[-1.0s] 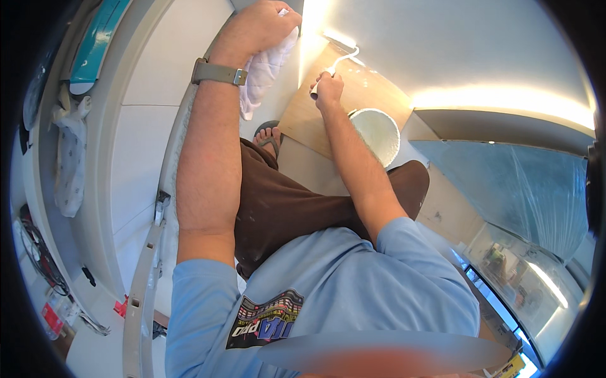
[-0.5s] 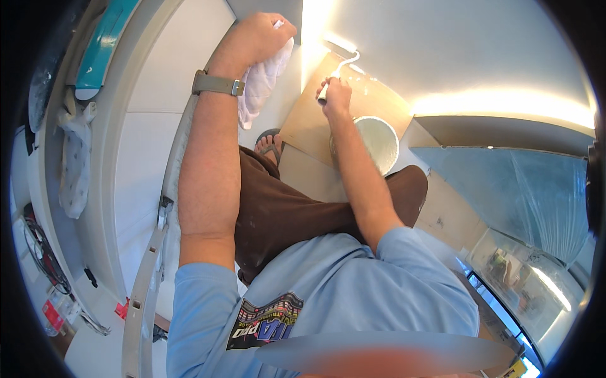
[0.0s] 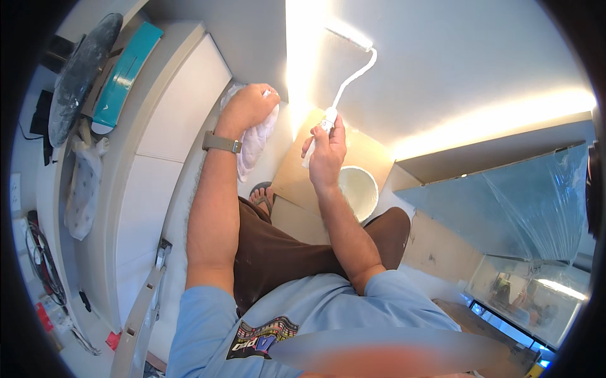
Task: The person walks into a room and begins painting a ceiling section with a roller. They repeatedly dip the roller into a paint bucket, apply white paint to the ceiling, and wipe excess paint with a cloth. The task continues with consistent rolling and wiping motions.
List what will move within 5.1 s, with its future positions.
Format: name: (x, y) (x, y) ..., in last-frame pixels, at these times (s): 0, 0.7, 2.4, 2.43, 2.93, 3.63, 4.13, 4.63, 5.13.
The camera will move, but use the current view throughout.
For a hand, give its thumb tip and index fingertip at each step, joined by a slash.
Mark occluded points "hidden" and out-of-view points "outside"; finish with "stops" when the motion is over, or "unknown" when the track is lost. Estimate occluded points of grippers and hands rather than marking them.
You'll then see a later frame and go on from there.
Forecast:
small white paint roller: (345, 85) (367, 29) (403, 53) (405, 50) (353, 113) (354, 95) (393, 130) (353, 127) (362, 114)
white quilted cloth: (257, 140) (261, 134) (262, 135) (262, 135) (263, 134) (262, 134) (266, 131) (264, 137) (270, 134)
left hand: (274, 97)/(272, 97) (281, 96)/(279, 97) (282, 95)/(283, 97) (282, 95)/(283, 96) (285, 94)/(282, 93) (284, 92)/(282, 93) (286, 95)/(285, 93) (283, 95)/(279, 97) (287, 94)/(278, 94)
right hand: (317, 126)/(326, 110) (327, 85)/(347, 65) (368, 108)/(380, 88) (369, 107)/(380, 87) (333, 149)/(336, 138) (332, 133)/(338, 122) (394, 161)/(390, 152) (348, 129)/(348, 129) (364, 121)/(362, 122)

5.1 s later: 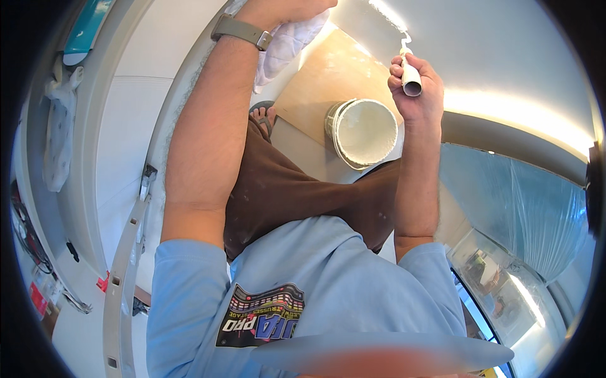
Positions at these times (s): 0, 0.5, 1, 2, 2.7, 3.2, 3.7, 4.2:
small white paint roller: (404, 47) (361, 45) (361, 46) (379, 27) (361, 42) (458, 90) (406, 77) (439, 80)
white quilted cloth: (285, 45) (280, 48) (278, 51) (283, 48) (262, 55) (278, 49) (271, 54) (265, 47)
left hand: (316, 2)/(303, 2) (314, 4)/(300, 6) (312, 2)/(297, 6) (314, 1)/(301, 3) (300, 8)/(295, 10) (316, 5)/(312, 8) (317, 9)/(306, 10) (309, 4)/(304, 8)
right hand: (406, 56)/(402, 55) (360, 45)/(358, 46) (350, 52)/(349, 53) (368, 39)/(367, 38) (353, 46)/(352, 47) (453, 119)/(446, 109) (403, 78)/(401, 79) (440, 99)/(434, 96)

